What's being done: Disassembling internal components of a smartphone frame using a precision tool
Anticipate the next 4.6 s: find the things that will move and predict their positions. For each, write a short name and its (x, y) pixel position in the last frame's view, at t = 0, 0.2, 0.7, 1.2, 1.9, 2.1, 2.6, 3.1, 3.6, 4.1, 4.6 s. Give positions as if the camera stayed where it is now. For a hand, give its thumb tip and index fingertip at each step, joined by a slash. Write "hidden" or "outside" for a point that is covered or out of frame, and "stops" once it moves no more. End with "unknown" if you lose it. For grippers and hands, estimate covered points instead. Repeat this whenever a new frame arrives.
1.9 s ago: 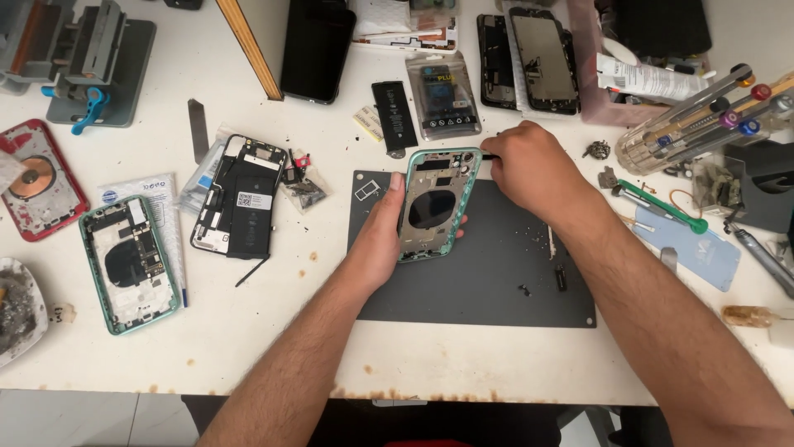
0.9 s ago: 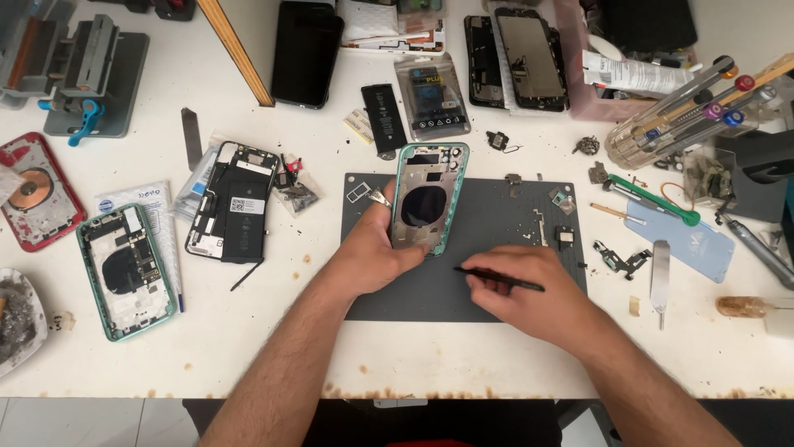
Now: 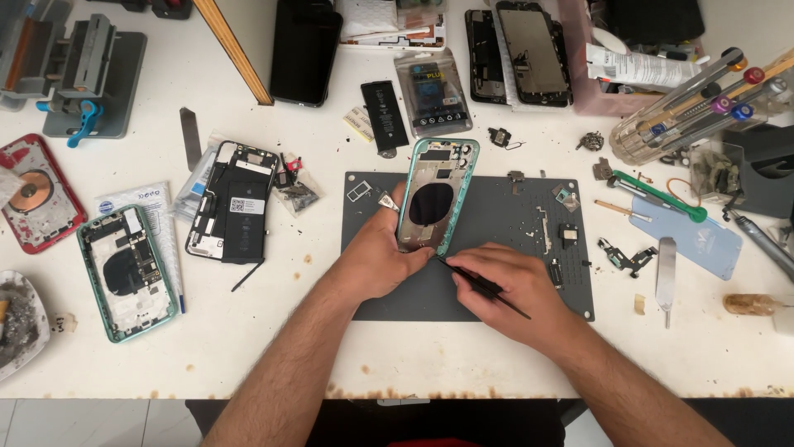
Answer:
thin black precision tool: (486, 288) (485, 289) (484, 288) (484, 288) (484, 282) (485, 282) (484, 280) (488, 274) (484, 283) (480, 296) (474, 300)
left hand: (432, 256)/(415, 184) (430, 258)/(412, 186) (429, 257)/(411, 186) (429, 261)/(415, 189) (428, 254)/(418, 185) (423, 252)/(417, 186) (429, 255)/(418, 186) (419, 255)/(416, 188) (425, 254)/(419, 186) (415, 255)/(415, 189) (412, 252)/(420, 188)

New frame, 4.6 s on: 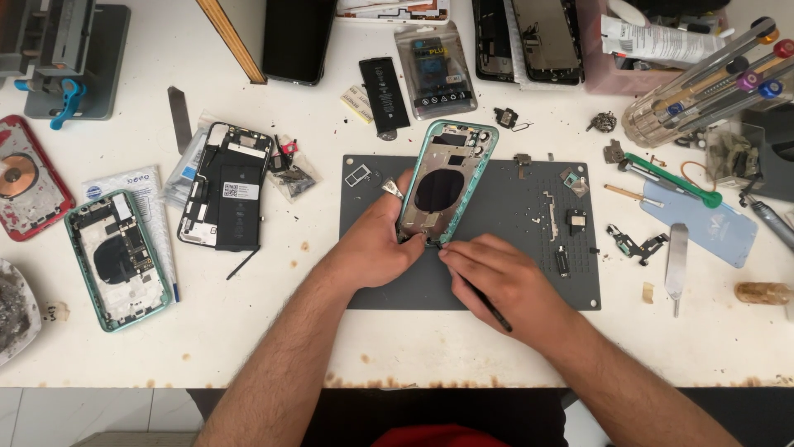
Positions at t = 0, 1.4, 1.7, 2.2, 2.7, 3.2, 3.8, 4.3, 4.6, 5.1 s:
thin black precision tool: (478, 291) (481, 284) (492, 277) (488, 279) (486, 280) (485, 271) (479, 265) (480, 276) (473, 293) (495, 277)
left hand: (414, 240)/(422, 172) (413, 244)/(413, 185) (412, 246)/(413, 193) (417, 242)/(414, 205) (418, 242)/(413, 206) (420, 241)/(417, 193) (424, 240)/(420, 204) (417, 241)/(410, 220) stops

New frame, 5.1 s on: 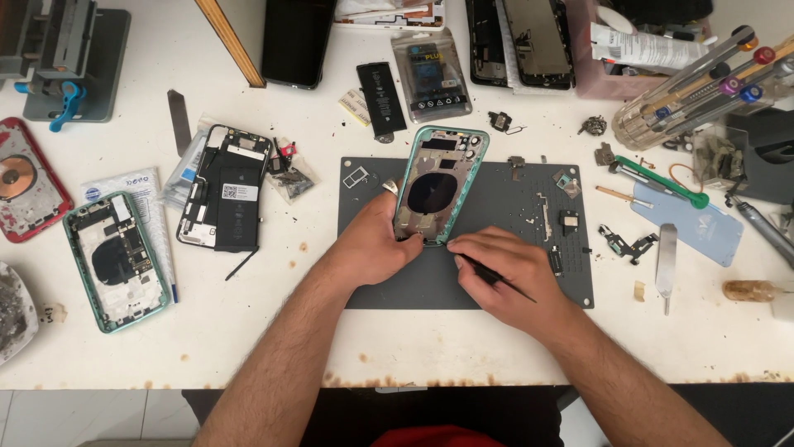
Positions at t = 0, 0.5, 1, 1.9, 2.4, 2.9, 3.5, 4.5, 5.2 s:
mint-green phone frame without logic board: (438, 186) (424, 173) (431, 177) (432, 176) (436, 177) (432, 175) (424, 168) (428, 168) (440, 173)
thin black precision tool: (490, 274) (534, 262) (498, 276) (490, 282) (517, 264) (513, 258) (536, 237) (545, 243) (499, 263)
left hand: (421, 234)/(406, 225) (413, 243)/(413, 180) (421, 237)/(418, 166) (424, 234)/(428, 166) (427, 238)/(433, 169) (424, 240)/(433, 164) (409, 241)/(420, 154) (425, 241)/(428, 158) (414, 242)/(432, 162)
right hand: (458, 257)/(446, 254) (498, 240)/(492, 227) (451, 256)/(463, 256) (454, 253)/(464, 271) (475, 252)/(490, 257) (477, 251)/(489, 246) (522, 218)/(506, 210) (520, 222)/(500, 207) (456, 252)/(445, 247)

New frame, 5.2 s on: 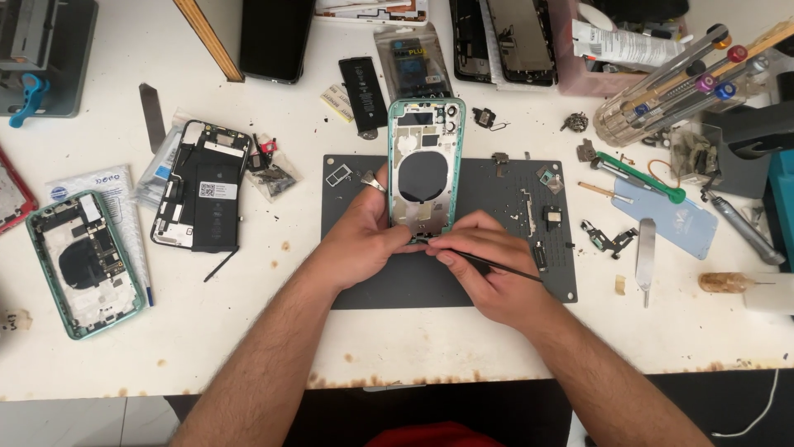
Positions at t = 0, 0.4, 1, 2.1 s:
thin black precision tool: (484, 261) (477, 261) (477, 261) (502, 246)
right hand: (441, 250)/(430, 245) (434, 252)/(424, 246) (433, 249)/(423, 249) (460, 233)/(447, 238)

